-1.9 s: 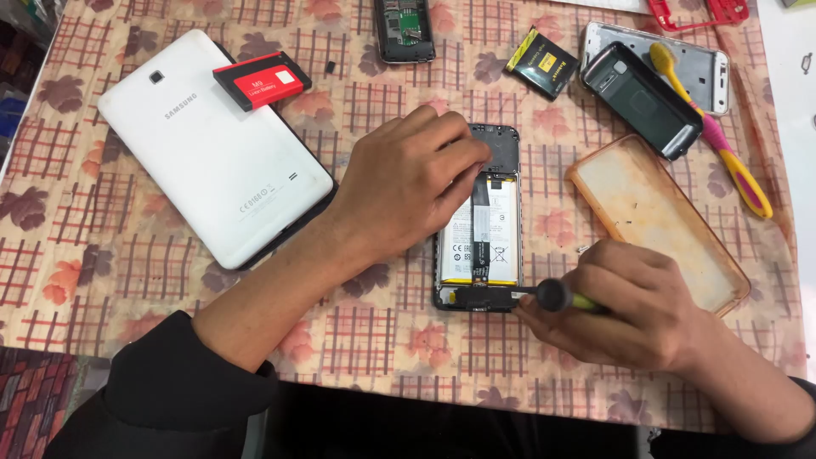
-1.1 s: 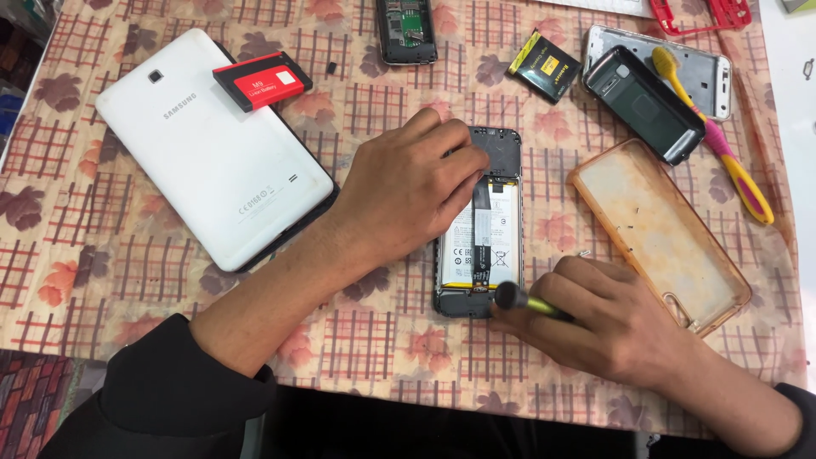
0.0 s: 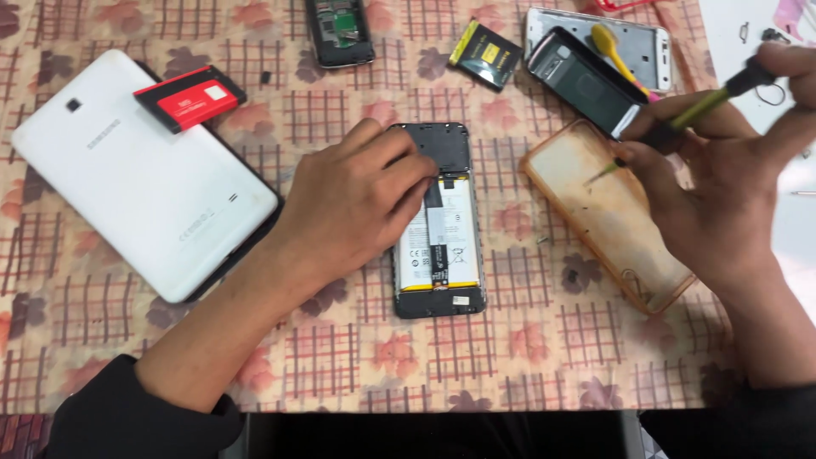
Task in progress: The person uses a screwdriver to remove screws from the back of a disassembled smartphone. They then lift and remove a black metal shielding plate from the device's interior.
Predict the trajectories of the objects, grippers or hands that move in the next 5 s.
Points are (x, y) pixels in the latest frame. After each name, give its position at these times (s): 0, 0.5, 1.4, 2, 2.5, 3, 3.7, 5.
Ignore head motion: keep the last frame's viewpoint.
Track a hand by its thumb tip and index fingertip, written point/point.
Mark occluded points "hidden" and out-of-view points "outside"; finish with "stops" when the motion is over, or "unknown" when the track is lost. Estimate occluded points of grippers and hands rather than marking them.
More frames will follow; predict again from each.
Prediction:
yellow-green and black screwdriver: (682, 120) (666, 110) (673, 134) (560, 229) (552, 242) (550, 246) (546, 255) (541, 307)
left hand: (427, 184)/(425, 172) (441, 333)/(482, 222) (422, 317)/(477, 234) (427, 319)/(476, 278) (446, 316)/(469, 281) stops
right hand: (635, 143)/(767, 69) (636, 149)/(732, 64) (634, 164)/(738, 74) (524, 263)/(617, 168) (520, 276)/(609, 186) (517, 279)/(603, 190) (517, 294)/(585, 211) (525, 322)/(493, 294)

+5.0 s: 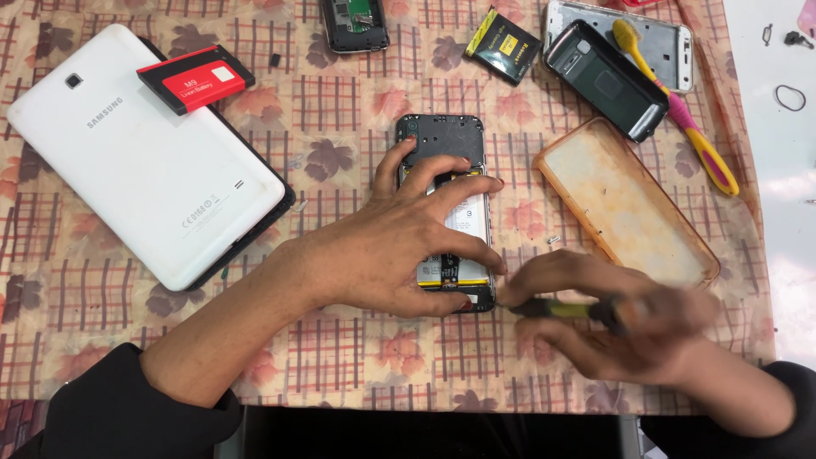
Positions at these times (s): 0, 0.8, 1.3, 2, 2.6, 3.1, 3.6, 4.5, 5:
yellow-green and black screwdriver: (564, 310) (564, 306) (628, 226) (689, 134) (709, 137) (595, 272) (555, 282) (563, 291) (557, 301)
left hand: (457, 316)/(485, 278) (421, 316)/(494, 260) (413, 312)/(494, 266) (412, 312)/(493, 259) (420, 327)/(496, 261) (430, 321)/(500, 260) stops
right hand: (546, 324)/(514, 295) (565, 328)/(535, 297) (597, 257)/(709, 177) (658, 173)/(780, 72) (660, 179)/outside (545, 304)/(675, 259) (518, 314)/(606, 284) (610, 301)/(533, 287) (620, 309)/(529, 293)

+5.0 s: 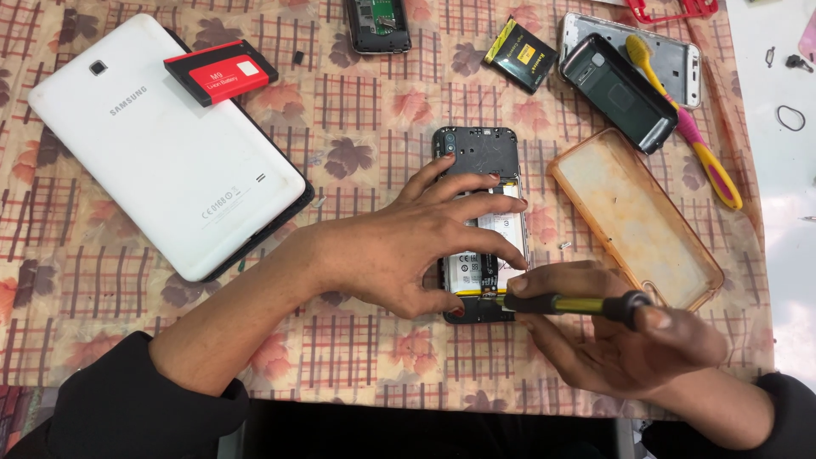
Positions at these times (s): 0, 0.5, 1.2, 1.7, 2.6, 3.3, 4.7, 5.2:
yellow-green and black screwdriver: (569, 305) (549, 332) (550, 304) (557, 312) (738, 124) (730, 134) (525, 314) (519, 310)
left hand: (443, 315)/(511, 266) (446, 315)/(512, 268) (432, 315)/(496, 271) (433, 310)/(505, 268) (436, 309)/(510, 279) (450, 311)/(508, 270) (437, 300)/(500, 280) (434, 303)/(474, 297)
right hand: (632, 314)/(539, 296) (517, 342)/(571, 320) (522, 333)/(574, 299) (520, 338)/(520, 303) (693, 159)/(737, 123) (671, 174)/(769, 104) (531, 334)/(562, 303) (507, 335)/(529, 291)

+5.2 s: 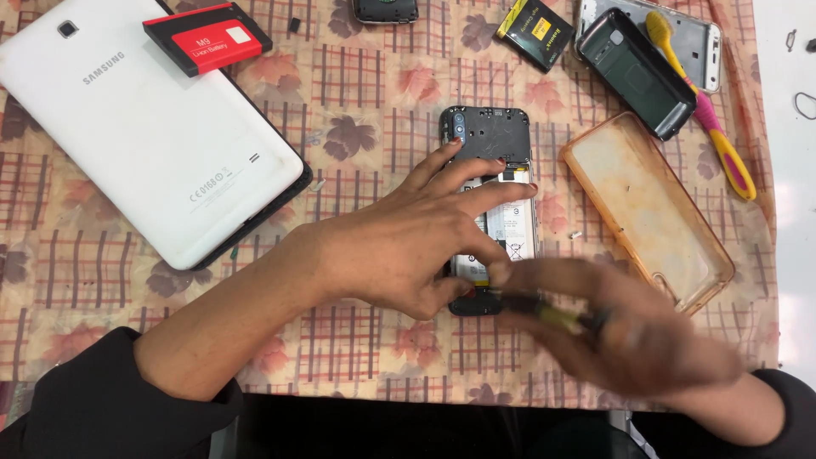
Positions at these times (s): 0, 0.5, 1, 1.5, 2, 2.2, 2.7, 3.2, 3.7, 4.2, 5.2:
yellow-green and black screwdriver: (551, 314) (542, 292) (563, 267) (781, 109) (757, 113) (755, 112) (766, 165) (572, 319) (553, 315) (549, 318) (555, 309)
left hand: (442, 295)/(484, 289) (443, 293)/(498, 277) (449, 295)/(520, 239) (457, 310)/(517, 258) (457, 304)/(520, 252) (457, 305)/(519, 253) (453, 300)/(517, 251) (450, 304)/(512, 253) (449, 299)/(515, 250) (449, 300)/(519, 253) (436, 307)/(509, 262)
right hand: (530, 336)/(571, 297) (536, 319)/(598, 280) (531, 293)/(628, 200) (726, 143)/(749, 116) (719, 142)/outside (716, 143)/outside (704, 189)/(711, 170) (536, 332)/(637, 295) (519, 325)/(608, 289) (516, 325)/(600, 302) (610, 297)/(526, 306)

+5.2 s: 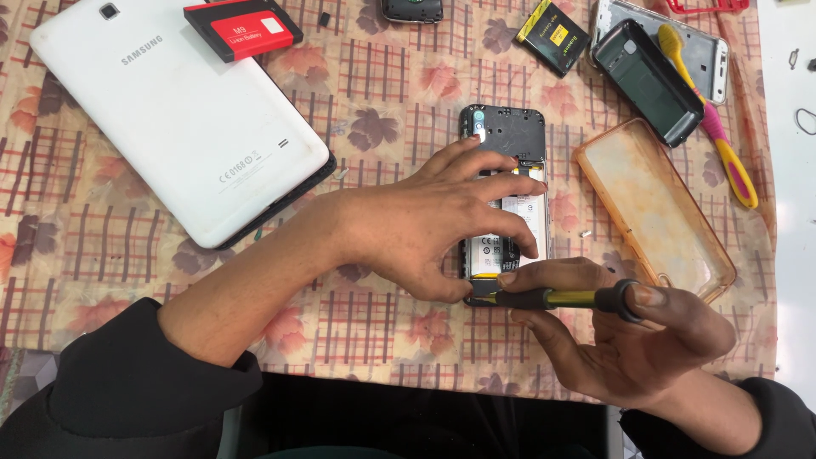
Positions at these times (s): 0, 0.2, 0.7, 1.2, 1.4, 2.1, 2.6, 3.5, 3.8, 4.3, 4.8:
yellow-green and black screwdriver: (561, 298) (563, 296) (571, 311) (569, 307) (581, 301) (591, 299) (581, 304) (578, 307) (566, 297) (534, 295) (547, 320)
left hand: (446, 292)/(519, 252) (440, 298)/(520, 253) (453, 292)/(526, 256) (447, 287)/(526, 255) (447, 286)/(525, 255) (454, 276)/(523, 254) (451, 278)/(525, 253) (453, 279)/(529, 251) (453, 280)/(526, 248) (476, 300)/(528, 246) (447, 278)/(524, 246)
right hand: (616, 287)/(532, 295) (572, 316)/(536, 292) (647, 297)/(534, 299) (648, 300)/(545, 293) (579, 332)/(555, 289) (561, 335)/(621, 291) (614, 323)/(566, 277) (545, 342)/(572, 291) (594, 317)/(542, 276) (509, 323)/(543, 279) (501, 341)/(582, 287)

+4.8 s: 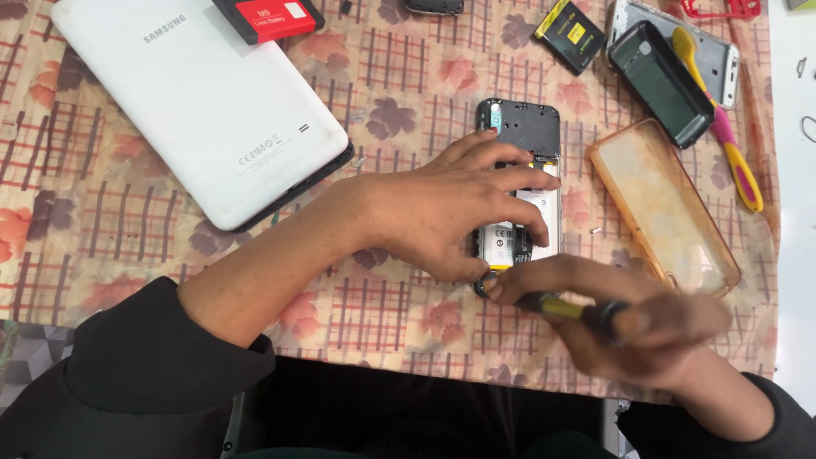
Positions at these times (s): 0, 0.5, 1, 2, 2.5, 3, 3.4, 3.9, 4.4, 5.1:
yellow-green and black screwdriver: (564, 309) (773, 151) (723, 184) (781, 149) (754, 155) (772, 156) (763, 195) (649, 277) (641, 279) (637, 283)
orange translucent phone case: (663, 210) (663, 210) (679, 202) (660, 202) stops
left hand: (459, 270)/(536, 241) (511, 229)/(529, 206) (509, 195)/(517, 183) (508, 196)/(515, 181) (507, 194)/(511, 181) (507, 195)/(510, 184) (504, 198)/(514, 180) (515, 220)/(515, 183) (492, 295)/(534, 215) (493, 296)/(534, 219)
right hand: (515, 331)/(603, 274) (679, 195)/outside (682, 216)/(792, 141) (733, 173)/outside (724, 176)/outside (737, 178)/outside (716, 217)/outside (604, 305)/(727, 244) (597, 308)/(706, 244) (594, 311)/(700, 252)

